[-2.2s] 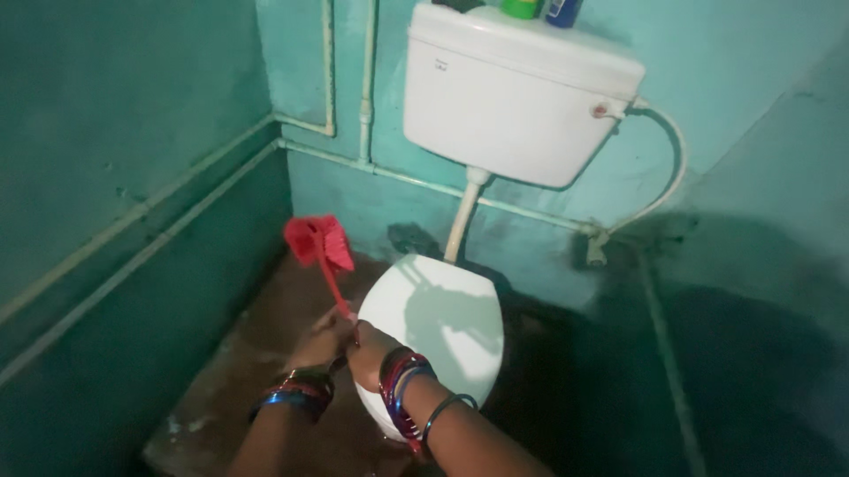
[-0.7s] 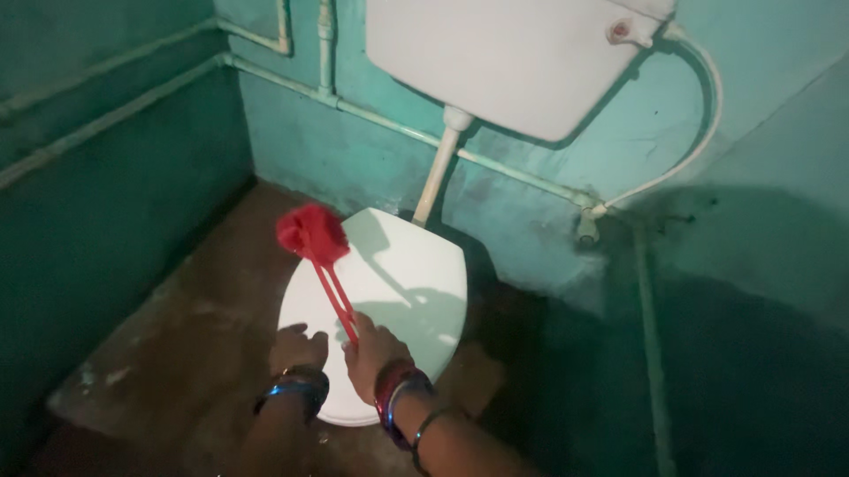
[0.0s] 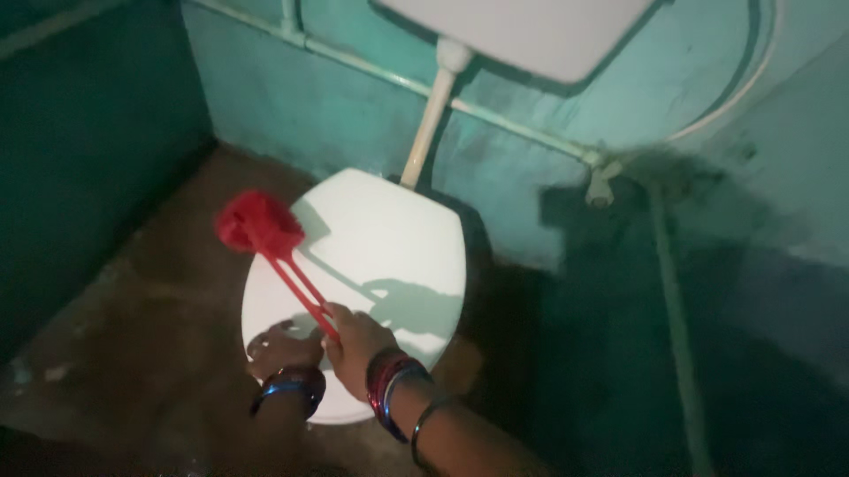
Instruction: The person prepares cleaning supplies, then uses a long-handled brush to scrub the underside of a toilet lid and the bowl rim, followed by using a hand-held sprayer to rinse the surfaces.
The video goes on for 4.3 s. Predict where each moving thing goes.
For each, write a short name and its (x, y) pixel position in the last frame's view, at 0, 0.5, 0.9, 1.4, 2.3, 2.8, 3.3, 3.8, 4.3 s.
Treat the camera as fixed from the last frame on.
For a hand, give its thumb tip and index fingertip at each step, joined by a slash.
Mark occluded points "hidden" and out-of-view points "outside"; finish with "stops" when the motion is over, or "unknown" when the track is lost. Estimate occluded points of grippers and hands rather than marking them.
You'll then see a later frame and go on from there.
red long-handled toilet brush: (322, 315) (327, 333) (316, 331) (272, 286) (364, 136) (384, 109) (443, 123) (445, 99) (462, 110)
white toilet lid: (356, 286) (356, 286) (346, 288) (346, 265) (442, 222) (451, 168) (482, 129) (474, 119) (478, 89)
left hand: (322, 332)/(285, 327) (288, 358)/(240, 370) (263, 343)/(244, 351) (230, 277)/(233, 274) (312, 140)/(326, 134) (373, 107)/(345, 93) (401, 154)/(398, 151) (438, 132)/(429, 133) (460, 122)/(453, 126)
right hand: (328, 343)/(329, 306) (345, 363)/(346, 309) (332, 370)/(338, 313) (295, 337)/(284, 270) (424, 200)/(378, 133) (458, 171)/(409, 94) (489, 116)/(493, 131) (522, 91)/(498, 64) (523, 124)/(514, 112)

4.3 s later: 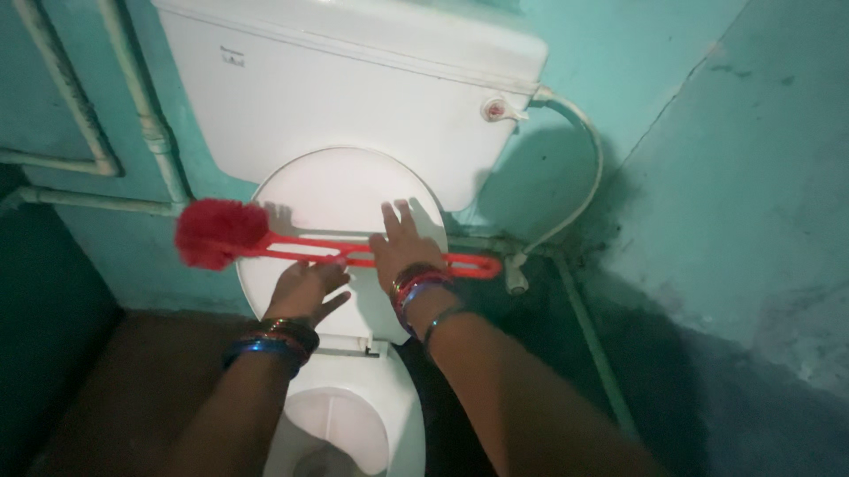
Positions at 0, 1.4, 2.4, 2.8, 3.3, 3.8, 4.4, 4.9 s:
red long-handled toilet brush: (337, 253) (390, 253) (383, 233) (378, 231) (423, 276) (407, 244) (403, 232) (406, 298)
left hand: (339, 261)/(338, 259) (376, 274)/(359, 234) (388, 230)/(358, 227) (395, 242)/(366, 221) (404, 258)/(383, 239) (406, 237)/(406, 237) (413, 231)/(396, 230) (400, 309)/(393, 299)
right hand: (385, 253)/(378, 241) (443, 274)/(397, 242) (435, 262)/(405, 233) (431, 249)/(394, 220) (450, 277)/(426, 260) (436, 249)/(398, 230) (461, 267)/(432, 223) (436, 300)/(431, 290)

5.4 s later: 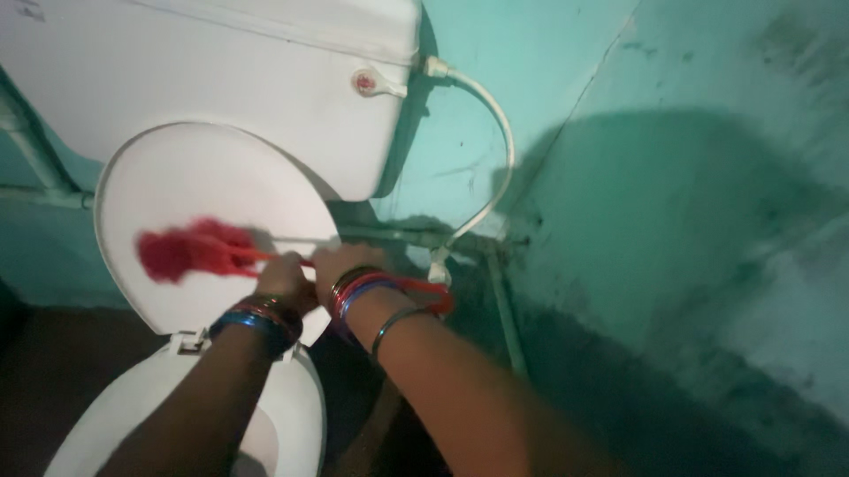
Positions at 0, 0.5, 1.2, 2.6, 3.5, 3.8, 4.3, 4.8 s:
red long-handled toilet brush: (295, 268) (305, 267) (306, 305) (279, 229) (314, 247) (293, 240) (302, 248) (301, 256)
left hand: (319, 284)/(300, 273) (327, 272)/(315, 268) (316, 294)/(308, 292) (318, 250)/(305, 231) (344, 245)/(312, 246) (301, 225)/(234, 230) (335, 250)/(261, 240) (316, 267)/(304, 269)
right hand: (325, 289)/(322, 266) (340, 278)/(334, 262) (323, 306)/(326, 294) (328, 251)/(326, 243) (366, 288)/(366, 280) (335, 276)/(343, 276) (347, 286)/(354, 265) (269, 260)/(302, 211)

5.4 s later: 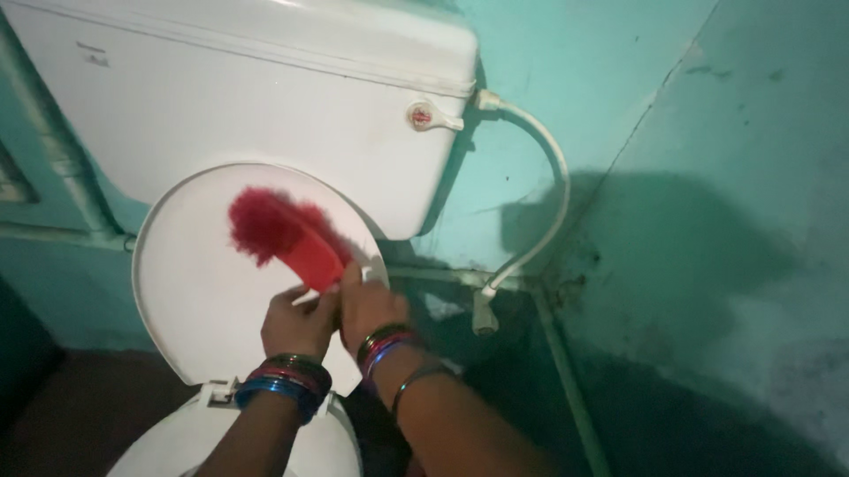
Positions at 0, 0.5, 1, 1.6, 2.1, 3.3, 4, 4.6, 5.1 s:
red long-handled toilet brush: (361, 305) (394, 312) (432, 334) (428, 297) (387, 280) (336, 298) (290, 334) (284, 336) (314, 338)
left hand: (333, 293)/(310, 298) (343, 289)/(330, 264) (333, 312)/(330, 286) (333, 313)/(338, 273) (311, 309)/(313, 269) (364, 393)/(352, 371) (332, 391)/(319, 368) (287, 366)/(286, 350) (338, 327)/(284, 276)
right hand: (343, 300)/(355, 279) (351, 298)/(368, 280) (363, 310)/(374, 283) (356, 289)/(362, 245) (328, 270)/(335, 236) (283, 279)/(313, 234) (248, 286)/(287, 291) (284, 340)/(273, 351) (336, 331)/(328, 348)

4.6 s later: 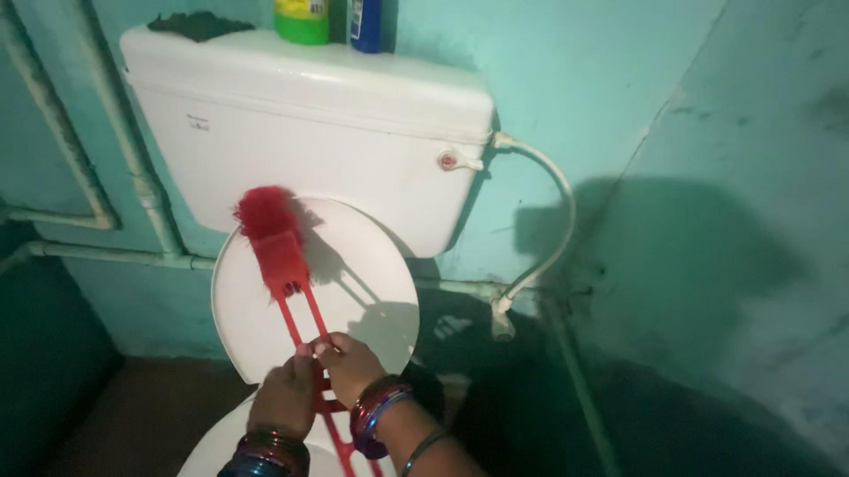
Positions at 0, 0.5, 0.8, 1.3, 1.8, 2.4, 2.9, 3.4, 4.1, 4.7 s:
red long-handled toilet brush: (313, 347) (340, 348) (343, 356) (382, 345) (394, 341) (407, 348) (398, 357) (390, 347) (432, 335) (380, 268)
left hand: (315, 375)/(312, 361) (360, 338)/(315, 296) (353, 346)/(317, 318) (394, 328)/(363, 298) (405, 331)/(365, 286) (402, 337)/(385, 301) (374, 352)/(365, 312) (365, 351)/(360, 309) (384, 338)/(383, 272) (336, 271)/(329, 228)
right hand: (316, 350)/(306, 360) (359, 342)/(351, 357) (351, 363)/(337, 356) (396, 348)/(387, 352) (405, 349)/(403, 350) (412, 335)/(397, 349) (380, 338)/(387, 332) (372, 340)/(372, 314) (407, 323)/(397, 285) (356, 265)/(361, 261)

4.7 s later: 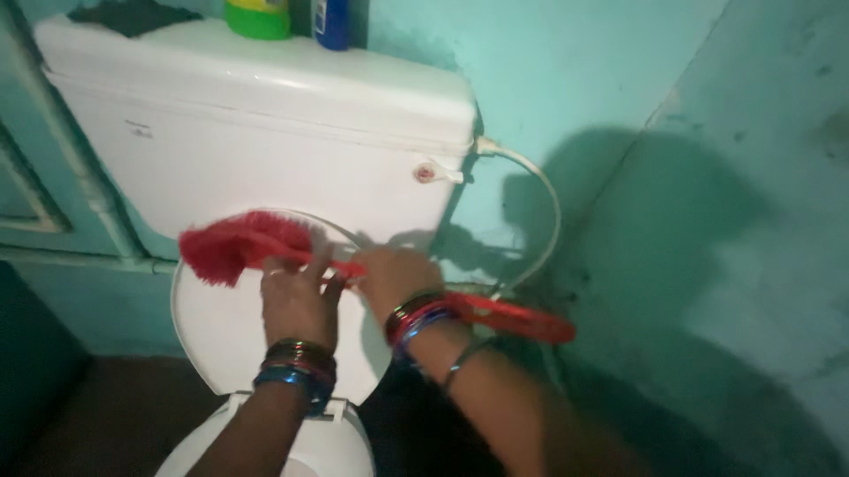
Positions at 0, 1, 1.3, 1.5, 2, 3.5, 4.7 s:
red long-handled toilet brush: (379, 281) (337, 306) (353, 260) (369, 309) (329, 296) (338, 307) (409, 333)
left hand: (335, 284)/(327, 240) (270, 300)/(283, 285) (288, 247)/(293, 232) (304, 308)/(314, 299) (262, 285)/(275, 277) (273, 303)/(285, 296) (347, 317)/(356, 313)
right hand: (356, 280)/(361, 274) (312, 294)/(317, 288) (332, 254)/(337, 257) (339, 299)/(345, 297) (312, 287)/(316, 288) (315, 299)/(327, 301) (379, 323)/(387, 332)

